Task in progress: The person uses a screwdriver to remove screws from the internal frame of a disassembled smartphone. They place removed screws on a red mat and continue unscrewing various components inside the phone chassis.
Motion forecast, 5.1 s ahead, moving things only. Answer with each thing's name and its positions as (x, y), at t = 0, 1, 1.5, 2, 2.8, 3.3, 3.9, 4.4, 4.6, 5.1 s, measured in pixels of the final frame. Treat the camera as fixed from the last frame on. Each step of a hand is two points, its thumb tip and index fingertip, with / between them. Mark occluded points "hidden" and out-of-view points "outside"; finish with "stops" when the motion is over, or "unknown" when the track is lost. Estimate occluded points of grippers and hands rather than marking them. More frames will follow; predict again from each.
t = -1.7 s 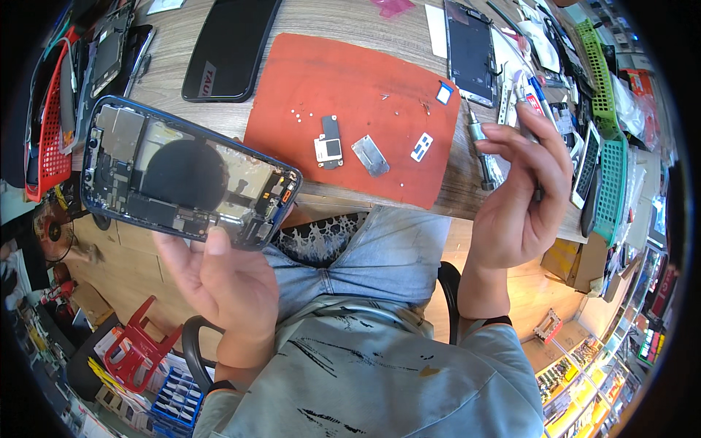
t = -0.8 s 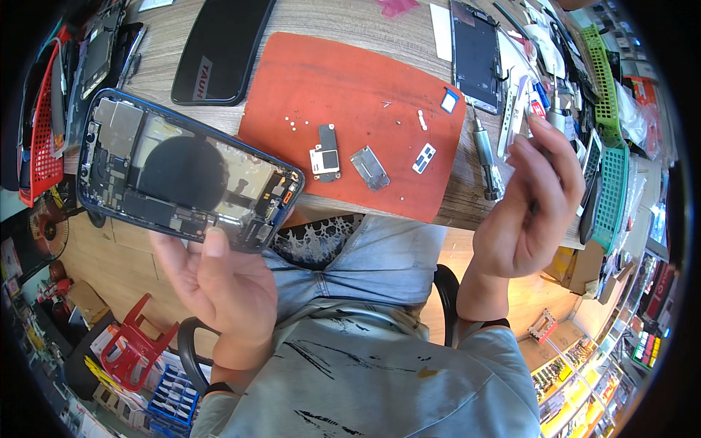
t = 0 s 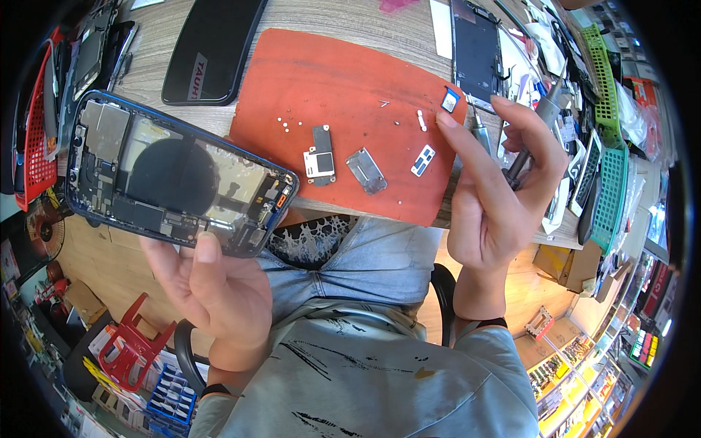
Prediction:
opened blue smartphone chassis: (179, 175) (177, 178) (176, 185) stops
gray precision screwdriver: (539, 129) (543, 173) (522, 191) (515, 187) (510, 186) stops
left hand: (200, 242)/(157, 185) (191, 243)/(143, 194) (188, 247)/(143, 200) (195, 256)/(153, 203) (198, 259)/(170, 207) (193, 260)/(160, 205) (195, 261)/(151, 203) (198, 262)/(148, 205) (198, 261)/(146, 205) (199, 257)/(150, 198)
right hand: (480, 173)/(457, 126) (534, 189)/(541, 161) (535, 192)/(567, 190) (523, 183)/(555, 181) stops

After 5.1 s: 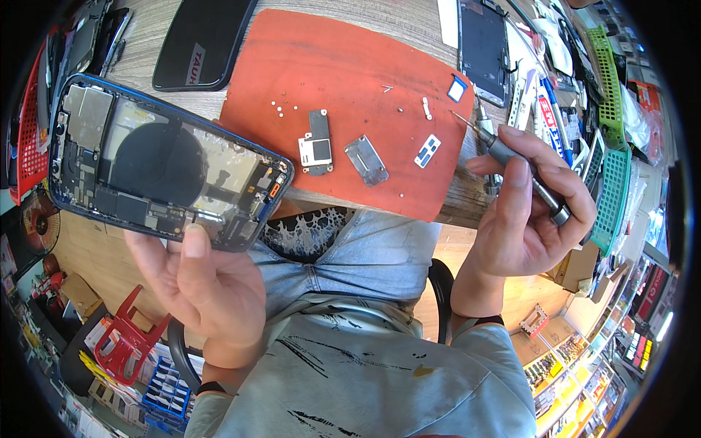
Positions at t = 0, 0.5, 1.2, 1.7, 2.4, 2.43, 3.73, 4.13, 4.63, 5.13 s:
opened blue smartphone chassis: (166, 165) (168, 155) (171, 138) (178, 141) (180, 146) (180, 149) (183, 140) (187, 139) (154, 138) (136, 74)
gray precision screwdriver: (514, 168) (511, 163) (498, 193) (330, 252) (313, 261) (314, 263) (306, 243) (319, 228) (400, 188) (320, 181)
right hand: (522, 164)/(557, 159) (519, 161)/(555, 157) (520, 219)/(580, 194) (331, 277)/(421, 268) (316, 279)/(388, 271) (316, 281)/(388, 274) (296, 256)/(383, 246) (311, 249)/(396, 235) (401, 202)/(495, 184) (315, 187)/(337, 189)

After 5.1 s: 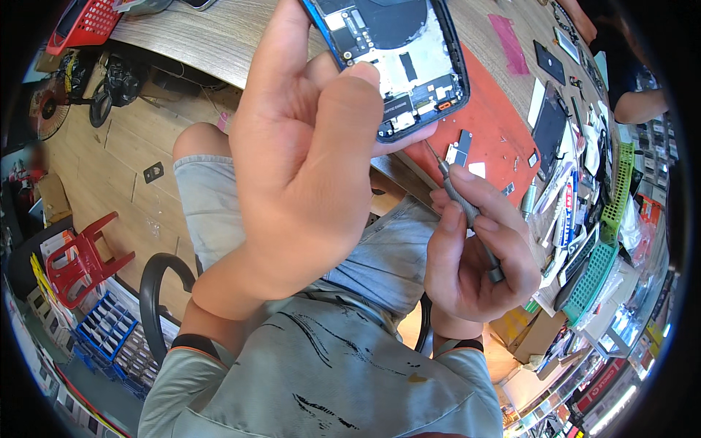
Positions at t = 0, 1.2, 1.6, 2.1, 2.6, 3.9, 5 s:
opened blue smartphone chassis: (383, 27) (392, 31) (389, 32) (388, 33) (385, 32) (416, 24) (428, 24)
gray precision screwdriver: (464, 208) (472, 202) (474, 201) (474, 201) (474, 202) (489, 175) (497, 170)
left hand: (349, 74)/(337, 2) (339, 90)/(315, 17) (341, 89)/(314, 18) (343, 90)/(311, 17) (339, 90)/(303, 16) (395, 110)/outside (376, 113)/(324, 10)
right hand: (445, 208)/(490, 221) (460, 205)/(505, 209) (465, 204)/(510, 209) unknown

